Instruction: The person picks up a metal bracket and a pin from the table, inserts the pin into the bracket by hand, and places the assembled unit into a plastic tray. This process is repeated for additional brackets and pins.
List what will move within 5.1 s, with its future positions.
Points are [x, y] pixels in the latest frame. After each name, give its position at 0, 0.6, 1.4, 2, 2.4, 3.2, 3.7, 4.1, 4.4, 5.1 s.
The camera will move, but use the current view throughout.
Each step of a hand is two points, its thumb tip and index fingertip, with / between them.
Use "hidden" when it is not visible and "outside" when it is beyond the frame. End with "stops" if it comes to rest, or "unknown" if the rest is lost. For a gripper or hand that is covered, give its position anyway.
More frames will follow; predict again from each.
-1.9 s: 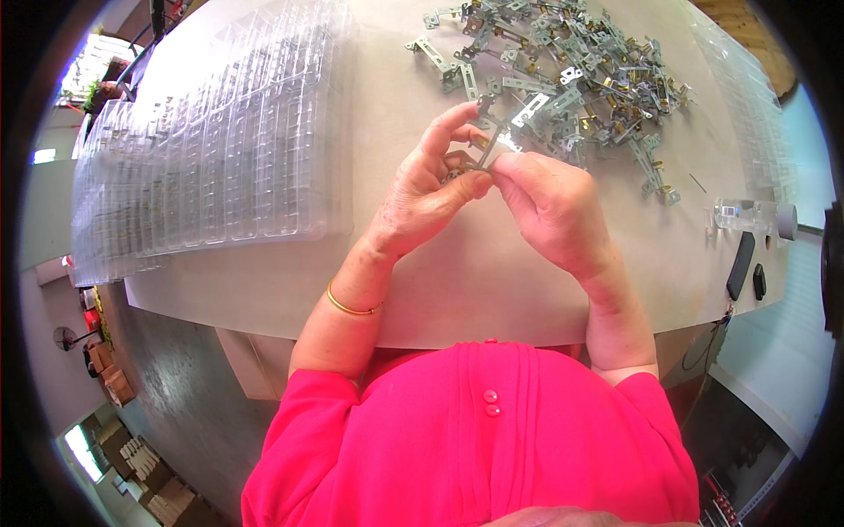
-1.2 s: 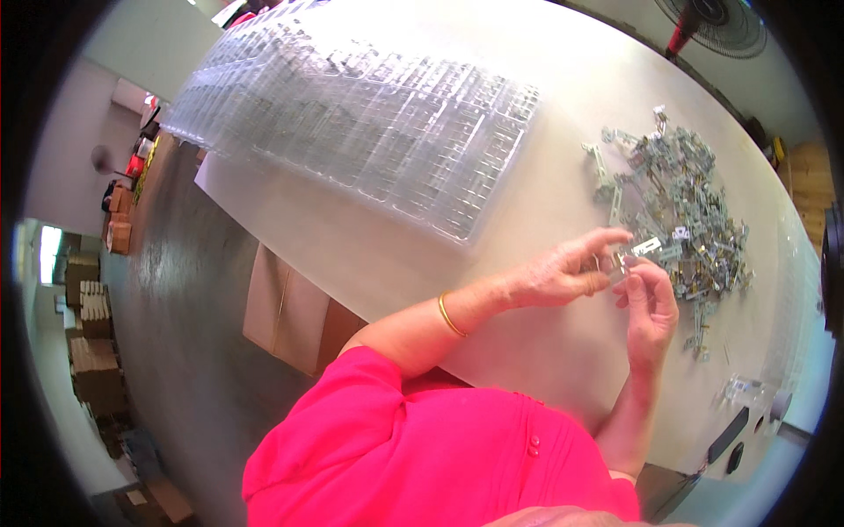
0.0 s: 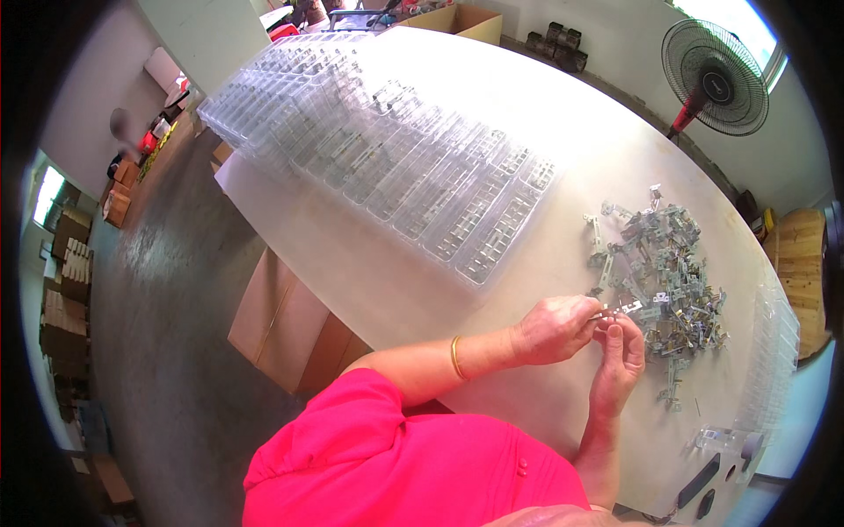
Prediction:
slotted metal bracket: [600, 316] [528, 161] [407, 91] [408, 102] [379, 100] [397, 104] hidden hidden hidden hidden
slotted metal bracket: [596, 235] [596, 235] [596, 235] [596, 235] [596, 235] [596, 235] [596, 235] [596, 235] [596, 235] [579, 224]
thin metal pin: [613, 318] [565, 323] [551, 332] [550, 331] [549, 331] [549, 331] [539, 325] [529, 343] stops
left hand: [593, 326]/[598, 311] [506, 185]/[509, 173] [413, 97]/[405, 98] [413, 103]/[407, 102] [376, 99]/[377, 100] [402, 112]/[395, 96] [419, 94]/[413, 80] [583, 304]/[599, 290] [596, 240]/[584, 234] [583, 222]/[565, 222]
right hand: [614, 329]/[612, 321] [569, 335]/[569, 330] [557, 338]/[559, 337] [556, 338]/[558, 337] [556, 338]/[558, 337] [555, 341]/[559, 338] [549, 333]/[553, 328] [533, 350]/[539, 346] stops

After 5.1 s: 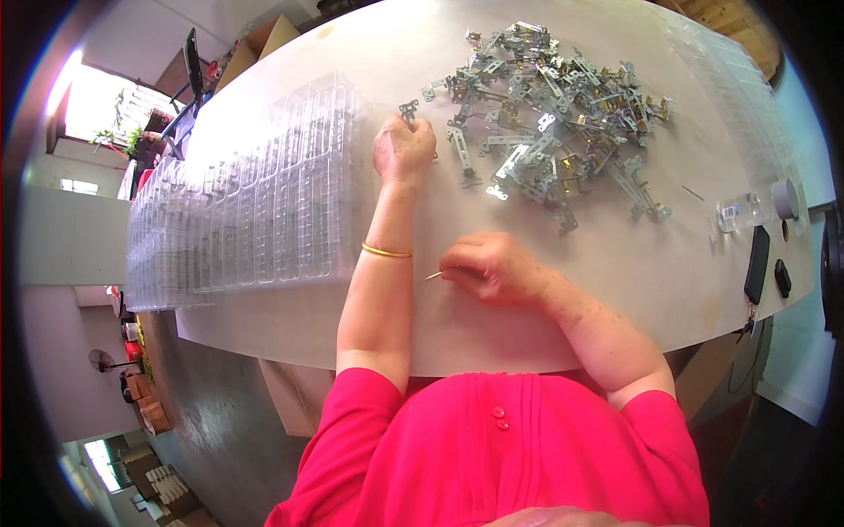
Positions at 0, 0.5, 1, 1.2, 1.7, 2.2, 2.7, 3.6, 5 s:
slotted metal bracket: [417, 129] [444, 197] [447, 198] [444, 197] [454, 203] [468, 214] [453, 199] [469, 211] [459, 216]
thin metal pin: [434, 275] [477, 192] [472, 198] [471, 198] [473, 198] [479, 207] [486, 191] [476, 194] [496, 192]
left hand: [421, 124]/[411, 137] [434, 182]/[449, 194] [444, 195]/[451, 207] [441, 195]/[445, 205] [454, 203]/[449, 205] [468, 216]/[462, 214] [440, 196]/[456, 208] [459, 211]/[459, 218] [435, 189]/[472, 204]
right hand: [450, 276]/[449, 269] [489, 205]/[487, 203] [484, 209]/[482, 209] [482, 210]/[483, 211] [481, 212]/[483, 195] [488, 211]/[489, 206] [490, 202]/[490, 198] [490, 209]/[476, 205] [497, 207]/[496, 201]

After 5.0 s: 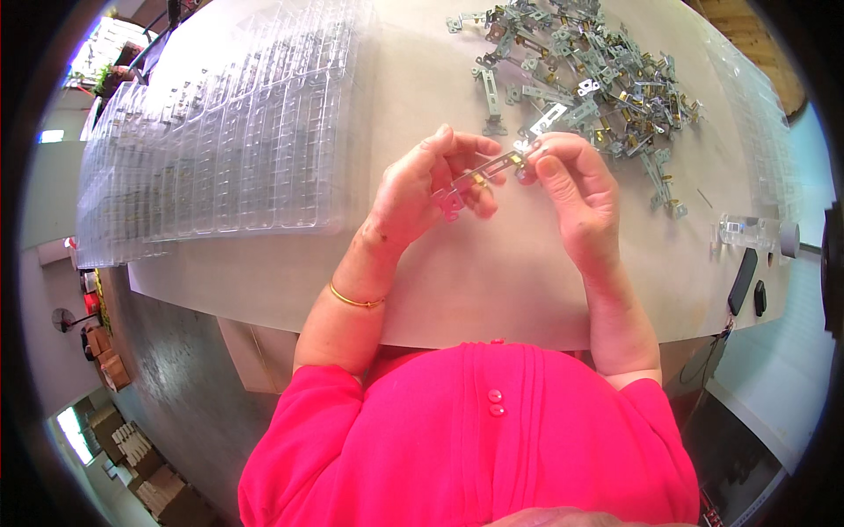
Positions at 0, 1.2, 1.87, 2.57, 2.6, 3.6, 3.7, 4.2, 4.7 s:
slotted metal bracket: [488, 170] [483, 152] [490, 161] [477, 152] [477, 152] [505, 188] [509, 195] [498, 180] [513, 170]
thin metal pin: [535, 152] [503, 156] [500, 160] [507, 154] [507, 154] [506, 158] [515, 151] [515, 149] [534, 134]
left hand: [457, 132]/[497, 158] [474, 149]/[485, 169] [486, 168]/[479, 168] [463, 146]/[477, 172] [464, 146]/[478, 173] [503, 192]/[495, 188] [505, 199]/[498, 193] [506, 191]/[498, 170] [500, 191]/[518, 163]
right hand: [534, 168]/[533, 161] [512, 171]/[510, 168] [511, 171]/[511, 165] [516, 171]/[514, 170] [516, 171]/[514, 170] [518, 170]/[510, 171] [516, 167]/[512, 164] [523, 163]/[516, 158] [539, 151]/[534, 146]

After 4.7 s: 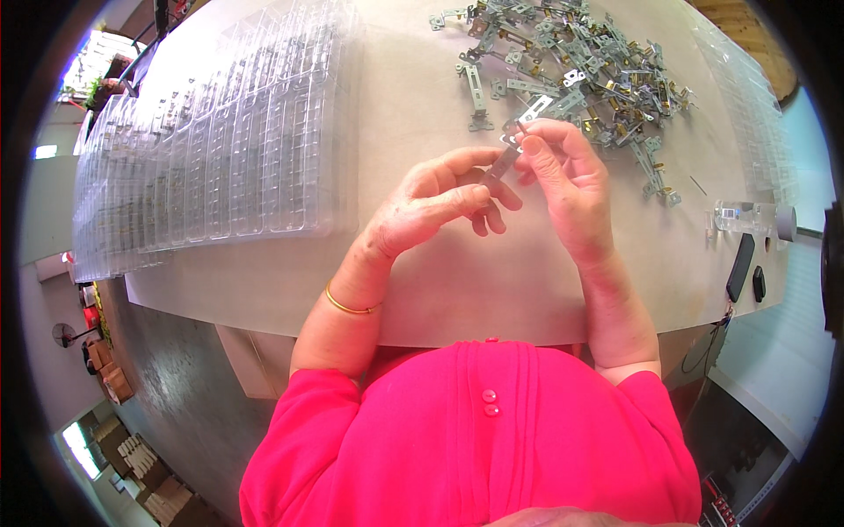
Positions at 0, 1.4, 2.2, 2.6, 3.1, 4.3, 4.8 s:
slotted metal bracket: [501, 165] [497, 148] [514, 168] [498, 164] [239, 181] [189, 174] [192, 174]
thin metal pin: [521, 128] [529, 140] [539, 129] [534, 132] [509, 145] hidden [472, 176]
left hand: [488, 186]/[506, 158] [496, 183]/[508, 141] [505, 182]/[497, 159] [506, 177]/[491, 165] [293, 171]/[265, 160] [194, 176]/[190, 184] [194, 176]/[187, 185]
right hand: [527, 144]/[521, 140] [538, 151]/[533, 141] [548, 137]/[538, 136] [543, 141]/[534, 135] [522, 158]/[513, 154] unknown

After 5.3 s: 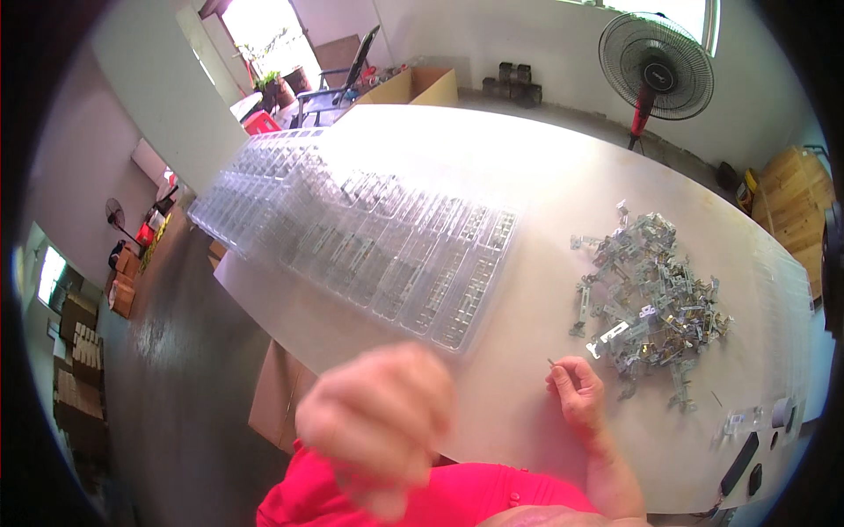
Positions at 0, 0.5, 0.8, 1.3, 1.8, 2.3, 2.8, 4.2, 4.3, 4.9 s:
slotted metal bracket: [584, 303] [584, 303] [584, 303] [584, 303] [584, 303] [584, 303] [561, 309] [558, 341] [559, 342] [565, 353]
thin metal pin: [551, 362] [542, 359] [542, 358] [536, 361] [523, 387] [508, 416] [515, 410] [570, 341] [571, 343] [571, 351]
left hand: [433, 460]/[413, 468] outside outside outside [576, 437]/[602, 435] [578, 302]/[558, 284] [557, 309]/[556, 299] [551, 343]/[558, 335] [551, 344]/[558, 336] [556, 356]/[565, 348]
right hand: [556, 369]/[555, 367] [547, 367]/[546, 367] [548, 365]/[545, 365] [543, 370]/[542, 369] [530, 402]/[532, 395] [521, 422]/[526, 417] [525, 421]/[527, 414] [576, 351]/[579, 343] [575, 353]/[579, 344] [578, 354]/[579, 352]

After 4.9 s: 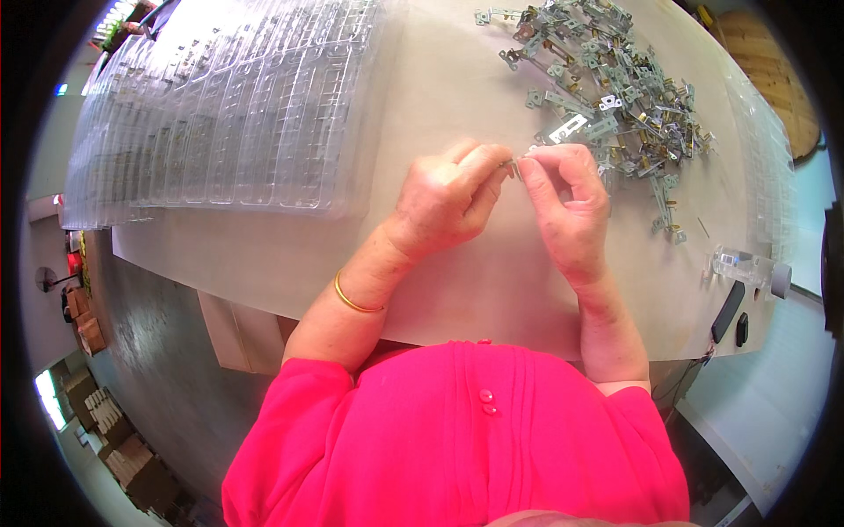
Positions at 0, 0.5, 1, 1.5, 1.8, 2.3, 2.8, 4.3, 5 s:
slotted metal bracket: [506, 166] [492, 144] [490, 142] [507, 158] [512, 171] [501, 164] [512, 156] [491, 140] [503, 153]
thin metal pin: [516, 162] [543, 146] [523, 146] [517, 142] [529, 151] [543, 163] [561, 146] [522, 151] [519, 149]
left hand: [494, 170]/[505, 157] [488, 141]/[499, 146] [482, 140]/[494, 141] [493, 160]/[502, 149] [499, 173]/[502, 159] [499, 159]/[500, 161] [469, 130]/[505, 139] [480, 142]/[485, 153] [498, 158]/[491, 158]
right hand: [527, 165]/[528, 163] [552, 155]/[547, 152] [530, 162]/[530, 159] [535, 160]/[523, 153] [540, 161]/[527, 162] [550, 170]/[550, 165] [577, 158]/[565, 149] [530, 166]/[523, 162] [528, 167]/[527, 157]

